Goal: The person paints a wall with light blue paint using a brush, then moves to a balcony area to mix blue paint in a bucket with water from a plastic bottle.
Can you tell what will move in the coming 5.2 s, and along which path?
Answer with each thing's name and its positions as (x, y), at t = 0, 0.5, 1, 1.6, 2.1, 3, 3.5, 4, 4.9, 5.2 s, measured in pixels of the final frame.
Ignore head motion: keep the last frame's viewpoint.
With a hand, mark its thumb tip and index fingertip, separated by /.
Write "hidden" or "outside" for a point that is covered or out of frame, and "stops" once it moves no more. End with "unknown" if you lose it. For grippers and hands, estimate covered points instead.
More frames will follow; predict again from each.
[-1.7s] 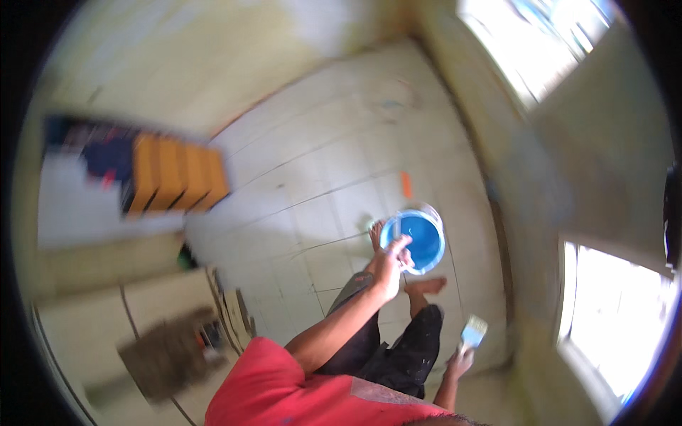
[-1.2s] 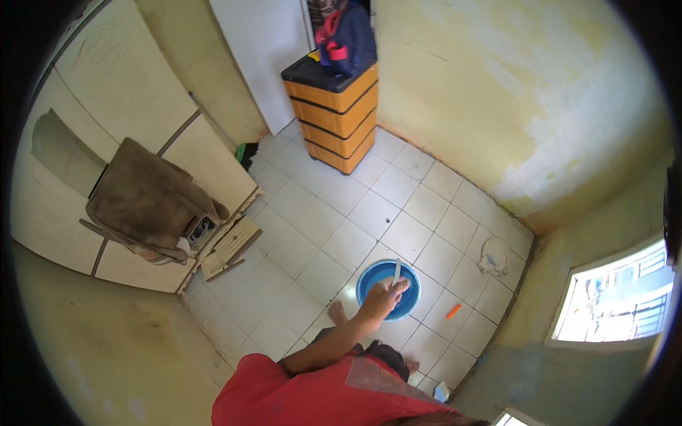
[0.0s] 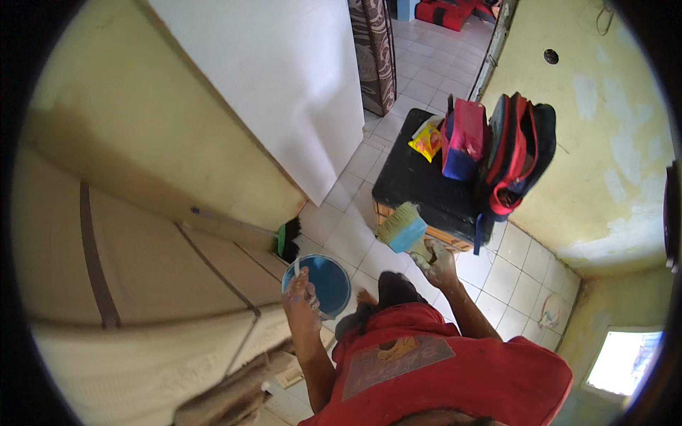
small green paint bucket with blue interior: (318, 286) (317, 168) (336, 104) (388, 57) (434, 31) (500, 14) (524, 27) (553, 40) (601, 83) (613, 99)
wide paintbrush with blue band: (407, 234) (378, 146) (396, 97) (423, 44) (468, 35) (538, 31) (542, 53) (566, 53) (602, 88) (609, 104)
left hand: (299, 273)/(306, 268) (306, 142)/(312, 149) (340, 83)/(343, 90) (385, 40)/(388, 48) (434, 17)/(436, 24) (499, 2)/(500, 9) (527, 19)/(526, 24) (556, 34)/(556, 38) (607, 81)/(605, 84) (619, 98)/(617, 100)
right hand: (412, 256)/(421, 246) (380, 163)/(390, 158) (387, 107)/(395, 107) (421, 46)/(428, 52) (464, 38)/(470, 41) (535, 32)/(538, 33) (538, 50)/(541, 54) (564, 52)/(568, 55) (599, 83)/(601, 88) (606, 98)/(607, 100)

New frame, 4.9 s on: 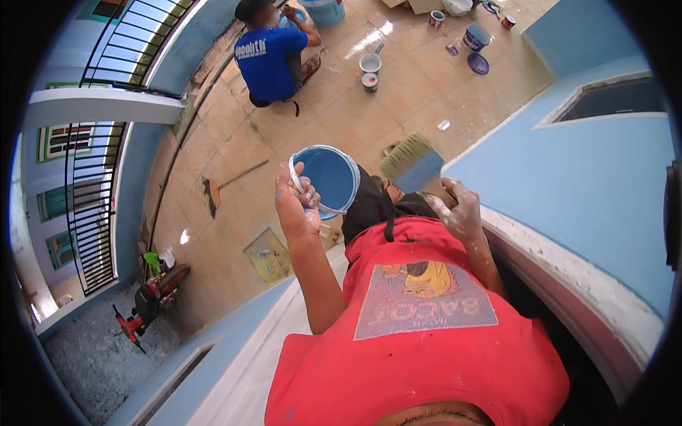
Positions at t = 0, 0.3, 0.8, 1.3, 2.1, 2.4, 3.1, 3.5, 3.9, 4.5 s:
small green paint bucket with blue interior: (324, 182) (300, 98) (301, 38) (333, 3) (368, 9) (366, 15) (359, 20) stops
wide paintbrush with blue band: (419, 170) (449, 121) (459, 68) outside outside outside (378, 5) (399, 20) (368, 11) outside
left hand: (279, 163)/(302, 162) (262, 72)/(283, 79) (275, 15)/(286, 22) outside outside/(366, 0) (360, 3)/(363, 7) (348, 31)/(346, 35) (356, 39)/(354, 42) stops
right hand: (428, 195)/(438, 179) (445, 134)/(455, 130) (451, 68)/(460, 72) outside outside outside (386, 3)/(384, 0) (402, 17)/(401, 14) (381, 7)/(379, 4) outside

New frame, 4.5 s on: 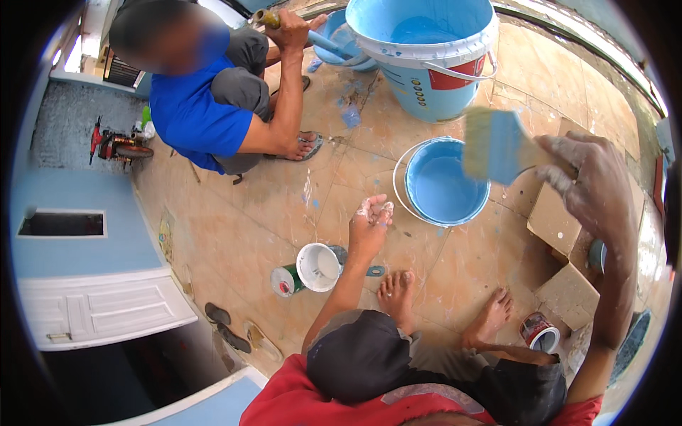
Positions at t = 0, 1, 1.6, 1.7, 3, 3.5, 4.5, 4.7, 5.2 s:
wide paintbrush with blue band: (503, 147) (507, 236) (511, 221) stops
left hand: (389, 208)/(385, 200) (368, 207)/(367, 198) (381, 205)/(380, 195) (382, 204)/(380, 194) (357, 200)/(353, 189) (347, 270)/(342, 265) (354, 238)/(349, 230) (357, 224)/(351, 216) (341, 186)/(334, 181)
right hand: (546, 168)/(547, 141) (511, 263)/(523, 256) (525, 260)/(545, 243) (529, 261)/(547, 245) (524, 291)/(528, 285) (526, 132)/(529, 118) (462, 204)/(463, 180) (473, 211)/(476, 188) (501, 251)/(511, 226)

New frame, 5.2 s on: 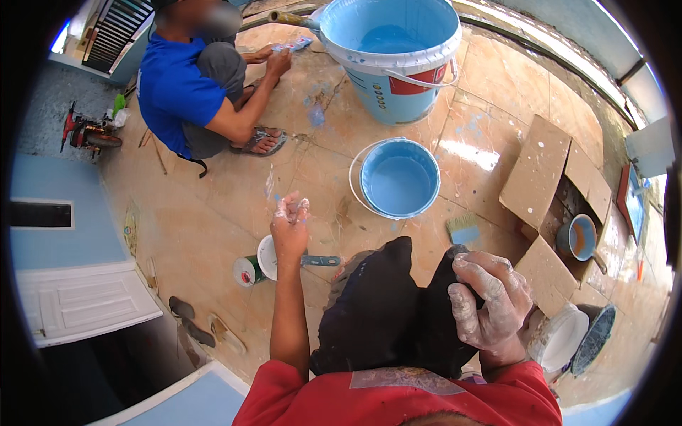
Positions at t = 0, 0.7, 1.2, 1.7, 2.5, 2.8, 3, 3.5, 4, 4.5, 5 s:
blue plastic sachets with red logo: (292, 46) (292, 46) (312, 163) (336, 167) (346, 169) stops
plastic dipper coated in blue paint: hidden hidden hidden (391, 64) (391, 64) (390, 68) (387, 58) (394, 47) (386, 20) outside outside
left hand: (305, 203)/(299, 196) (304, 190)/(299, 182) (329, 165)/(325, 162) (330, 175)/(327, 170) (346, 168)/(333, 168) (339, 172)/(326, 172) (333, 164)/(321, 163) (332, 163)/(318, 160) (332, 159)/(320, 157) (327, 153)/(314, 155) (335, 154)/(322, 156)
right hand: (451, 283)/(461, 265) (427, 215)/(433, 201) (368, 76)/(383, 66) (479, 197)/(492, 192) (384, 24)/(394, 20) (392, 63)/(391, 59) (390, 49)/(389, 50) (393, 62)/(394, 64) (397, 42)/(379, 34) outside outside

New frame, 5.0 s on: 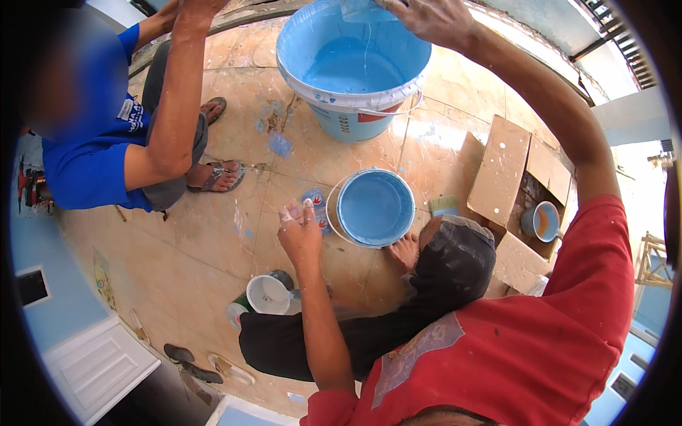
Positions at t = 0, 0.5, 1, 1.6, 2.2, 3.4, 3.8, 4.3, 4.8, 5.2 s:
small green paint bucket with blue interior: (374, 208) (374, 208) (374, 208) (374, 208) (374, 208) (376, 187) (384, 176) (405, 112) (440, 76) (443, 68)
plastic dipper coated in blue paint: (365, 10) (395, 33) (412, 11) (440, 8) (546, 204) (520, 220) stops
left hand: (308, 204)/(293, 204) (307, 203)/(293, 203) (308, 202)/(295, 201) (307, 203)/(294, 201) (312, 215)/(303, 212) (291, 220)/(289, 223) (297, 206)/(294, 206) (297, 205)/(291, 202) (302, 202)/(294, 197) (303, 200)/(296, 197)
right hand: (404, 13)/outside (433, 18)/outside (442, 13)/(439, 14) (476, 24)/(475, 36) (559, 220)/(555, 222) (391, 229)/(391, 222) (429, 208)/(427, 195) (466, 74)/(458, 54) (458, 18)/(472, 13) (463, 32)/(482, 19)

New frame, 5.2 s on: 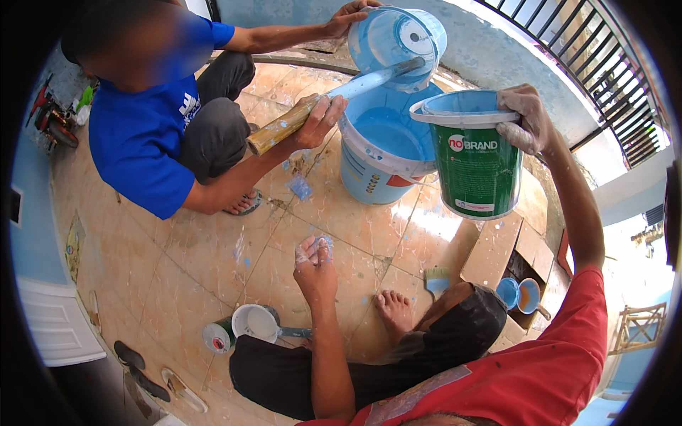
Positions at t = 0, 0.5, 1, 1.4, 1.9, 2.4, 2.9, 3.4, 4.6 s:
small green paint bucket with blue interior: (476, 152) (458, 196) (399, 244) (394, 244) (395, 251) stops
blue plastic sachets with red logo: (325, 248) (325, 248) (325, 248) (325, 248) (322, 255) (325, 258) (372, 237) (409, 238) (405, 233)
left hand: (322, 243)/(313, 239) (317, 245)/(311, 242) (301, 271)/(294, 268) (321, 259)/(307, 256) (314, 267)/(307, 262) (309, 273)/(305, 265) (334, 256)/(333, 246) (380, 250)/(377, 240) (377, 259)/(375, 239)
right hand: (500, 128)/(512, 118) (496, 234)/(504, 222) (411, 273)/(419, 265) (400, 285)/(404, 278) (393, 295)/(399, 283) (390, 286)/(395, 270) (410, 259)/(420, 244) (411, 253)/(416, 240) (390, 250)/(385, 243)

